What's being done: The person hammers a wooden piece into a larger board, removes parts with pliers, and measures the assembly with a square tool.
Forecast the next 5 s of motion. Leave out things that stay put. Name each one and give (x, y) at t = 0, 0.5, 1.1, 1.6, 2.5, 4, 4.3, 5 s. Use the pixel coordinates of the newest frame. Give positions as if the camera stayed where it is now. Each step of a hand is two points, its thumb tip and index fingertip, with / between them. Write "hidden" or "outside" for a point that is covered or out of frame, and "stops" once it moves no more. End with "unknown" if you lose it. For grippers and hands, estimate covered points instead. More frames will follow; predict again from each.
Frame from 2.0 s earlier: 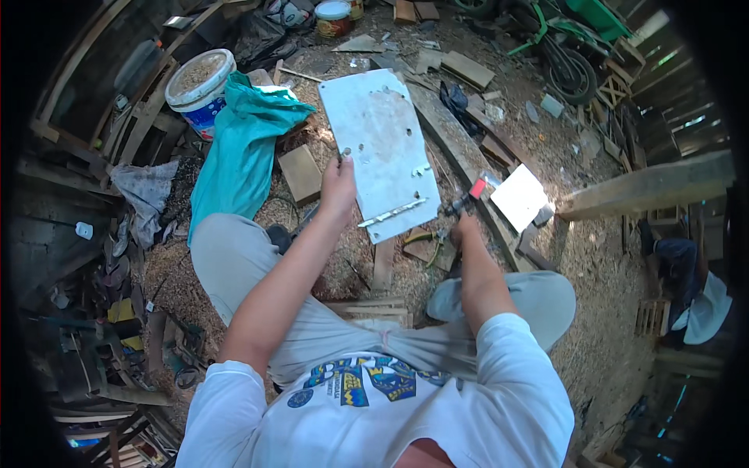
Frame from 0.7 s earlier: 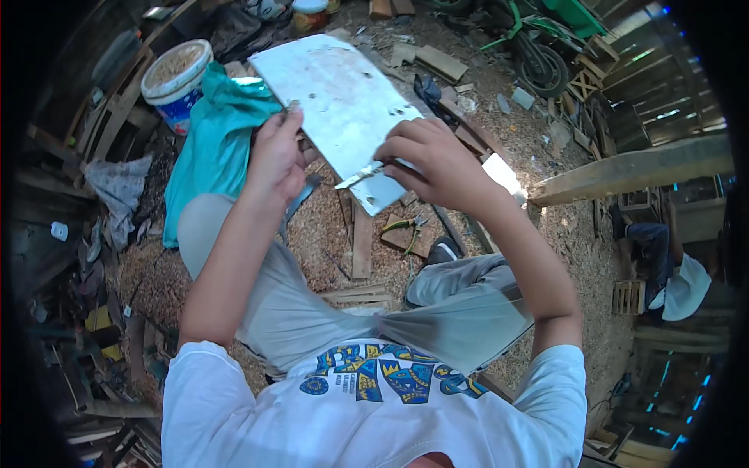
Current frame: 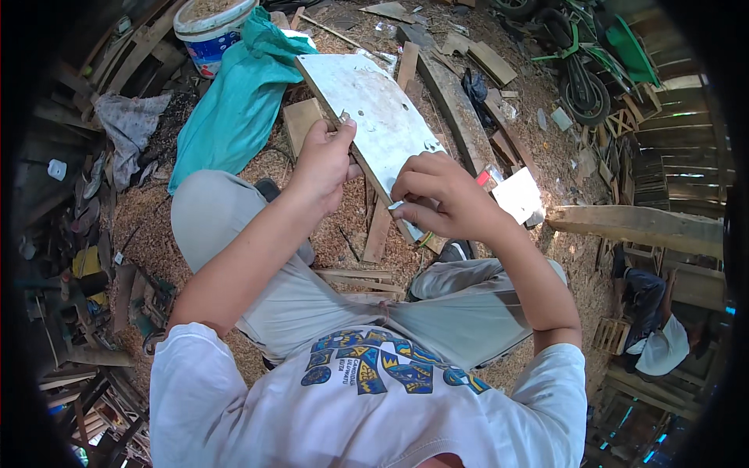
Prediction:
white laminated board with a thin strip: (369, 135) (375, 131) (391, 136) (407, 125) (371, 101) (347, 74) (353, 65) (355, 70)
ball-peen hammer: (472, 223) (472, 223) (468, 216) (465, 213) hidden hidden (716, 239) hidden
left hand: (352, 115)/(357, 118) (372, 112)/(367, 114) (353, 120)/(357, 118) (352, 106)/(370, 106) (371, 114)/(400, 124) (378, 134)/(443, 144) (381, 149)/(448, 141) (384, 152)/(449, 144)
right hand: (406, 212)/(403, 196) (473, 191)/(482, 187) (455, 235)/(472, 232) (451, 226)/(457, 226) (571, 163)/(554, 172) (554, 205)/(545, 206) (546, 202)/(541, 200) (551, 203)/(537, 199)

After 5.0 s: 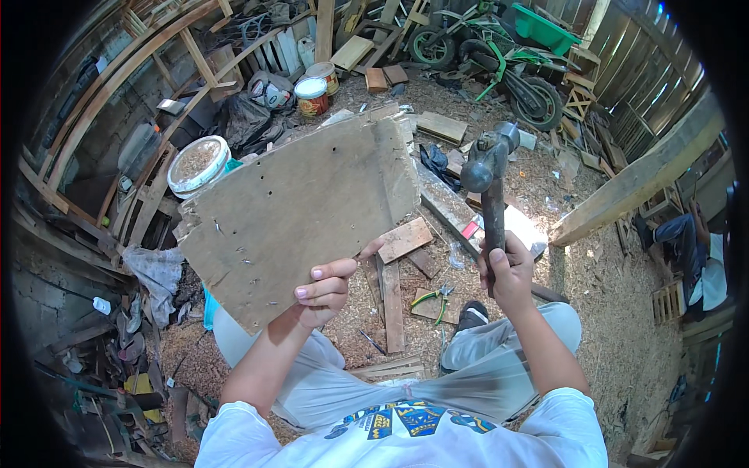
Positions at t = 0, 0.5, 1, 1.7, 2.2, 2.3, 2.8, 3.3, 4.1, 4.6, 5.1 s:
white laminated board with a thin strip: (298, 211) (333, 225) (342, 222) (327, 234) (349, 245) stops
ball-peen hammer: (493, 205) (490, 207) (496, 210) (466, 292) (456, 292) (455, 295) (445, 282) (404, 224) (410, 266) (433, 254) (486, 252)
thick tan wooden block: (286, 249) (286, 249) (286, 249) (286, 249) (286, 249) (286, 249) (286, 249) (286, 249) (275, 247) (283, 244) (352, 218)
left hand: (327, 269)/(383, 239) (305, 227)/(344, 219) (301, 227)/(343, 222) (308, 240)/(314, 239) (298, 233)/(302, 230) (297, 232)/(305, 230) (233, 236)/(240, 235) (315, 258)/(315, 263) (318, 258)/(309, 263) (296, 247)/(292, 249) (319, 214)/(319, 220)
right hand: (492, 242)/(485, 244) (506, 244)/(481, 237) (498, 229)/(485, 237) (460, 280)/(464, 286) (449, 282)/(450, 291) (449, 287)/(452, 295) (440, 274)/(445, 280) (430, 229)/(422, 237) (418, 278)/(418, 279) (436, 266)/(436, 268) (485, 257)/(487, 265)

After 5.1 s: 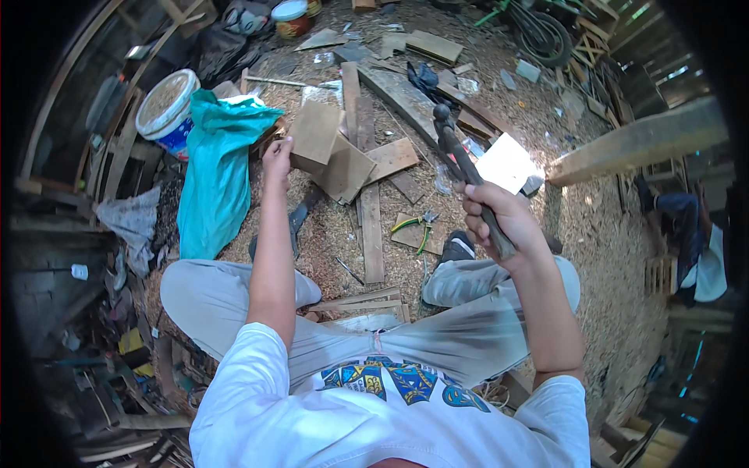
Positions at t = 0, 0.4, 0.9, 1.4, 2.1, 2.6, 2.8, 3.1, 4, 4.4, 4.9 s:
white laminated board with a thin strip: (343, 170) (343, 170) (343, 170) (327, 153) (337, 137) (386, 102) (478, 121) (539, 127) (472, 70) (410, 82) (397, 96)
ball-peen hammer: (470, 175) (510, 168) (530, 165) (505, 174) (505, 189) (527, 180) (529, 177) (543, 193) (557, 183) (575, 106) (463, 108)
thick tan wooden block: (314, 135) (432, 154) (428, 122) (421, 131) (421, 131) (421, 131) (421, 131) (421, 131) (421, 131) (421, 131) hidden
left hand: (285, 135)/(286, 141) (393, 133)/(386, 138) (387, 122)/(380, 120) (308, 168)/(303, 179) (318, 136)/(323, 135) (314, 81)/(309, 83) (370, 78)/(364, 71) (392, 74)/(396, 67) (385, 93)/(400, 86) (374, 135)/(386, 125) (380, 157)/(393, 143)
right hand: (468, 182)/(471, 191) (509, 171)/(499, 173) (530, 175)/(523, 181) (504, 178)/(506, 188) (495, 174)/(502, 184) (520, 145)/(523, 153) (531, 150)/(531, 159) (545, 160)/(544, 170) (564, 180)/(563, 187) (558, 144)/(562, 138) (454, 114)/(453, 119)

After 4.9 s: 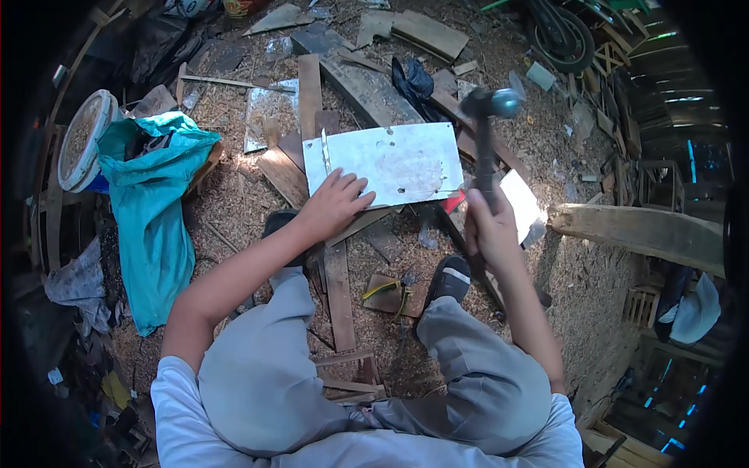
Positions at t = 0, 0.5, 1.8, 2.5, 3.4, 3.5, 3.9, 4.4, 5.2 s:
ball-peen hammer: (483, 175) (445, 213) (450, 199) (464, 183) (433, 193) (423, 188) (477, 171) (471, 151) (467, 181)
left hand: (351, 207)/(370, 190) (348, 203)/(374, 182) (356, 199)/(372, 181) (343, 183)/(329, 175) (350, 186)/(339, 182) stops
right hand: (468, 188)/(464, 188) (435, 221)/(439, 228) (450, 204)/(444, 222) (467, 191)/(451, 207) (432, 201)/(438, 211) (429, 203)/(431, 221) (459, 176)/(457, 186) (468, 164)/(450, 185) (457, 193)/(451, 197)

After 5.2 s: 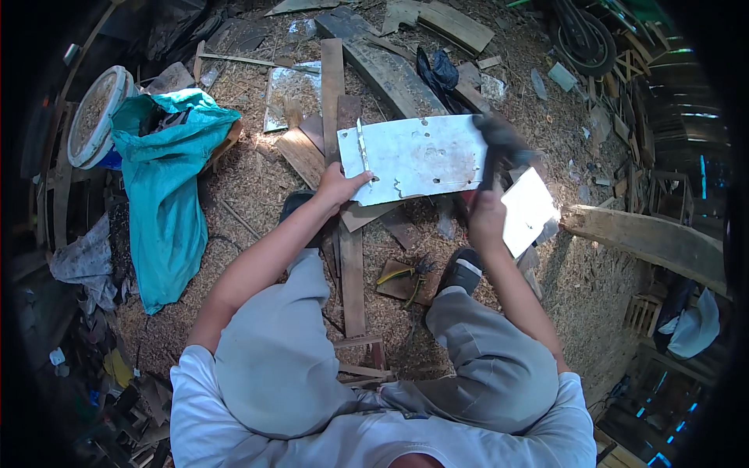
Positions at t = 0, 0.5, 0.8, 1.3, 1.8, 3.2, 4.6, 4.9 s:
white laminated board with a thin strip: (412, 158) (415, 160) (419, 140) (427, 130) (413, 118) (414, 90) (229, 38) (229, 38)
ball-peen hammer: (490, 175) (456, 198) (474, 180) (491, 178) (488, 185) (451, 203) (391, 171) (381, 172)
small dirty white board: (293, 97) (293, 97) (293, 97) (293, 97) (293, 97) (293, 97) (293, 97) (271, 96)
left hand: (372, 173)/(359, 167) (374, 173)/(357, 165) (380, 131)/(370, 131) (399, 120)/(391, 121) (338, 127)/(341, 123) (355, 124)/(366, 113) (288, 130)/(274, 135) (274, 125)/(263, 132)
right hand: (480, 186)/(473, 190) (463, 200)/(452, 220) (466, 196)/(462, 191) (483, 188)/(477, 199) (485, 196)/(478, 210) (449, 213)/(450, 227) (391, 179)/(396, 195) (393, 181)/(398, 198)

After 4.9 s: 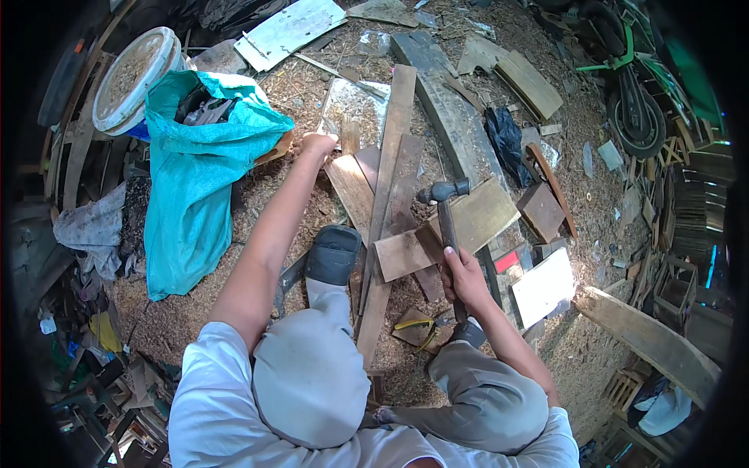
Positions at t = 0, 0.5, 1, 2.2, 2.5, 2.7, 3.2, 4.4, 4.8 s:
ball-peen hammer: (449, 234) (469, 241) (477, 248) (543, 273) (540, 275) (534, 270) (536, 263) (541, 272) (542, 272)
small dirty white board: (355, 115) (376, 117) (391, 82) (530, 220) (518, 226) (523, 228) (573, 259) (530, 249) (509, 229)
left hand: (348, 140)/(334, 143) (355, 141)/(347, 134) (357, 107)/(354, 98) (454, 170)/(454, 167) (447, 177)/(449, 178) (452, 178)/(449, 181) (498, 204)/(493, 184) (439, 219)/(431, 194) (425, 188)/(431, 196)
right hand: (458, 247)/(457, 263) (468, 249)/(464, 266) (477, 255)/(471, 272) (543, 276)/(528, 287) (541, 280)/(525, 290) (535, 279)/(521, 289) (533, 277)/(522, 285) (541, 280)/(526, 289) (540, 280)/(525, 289)

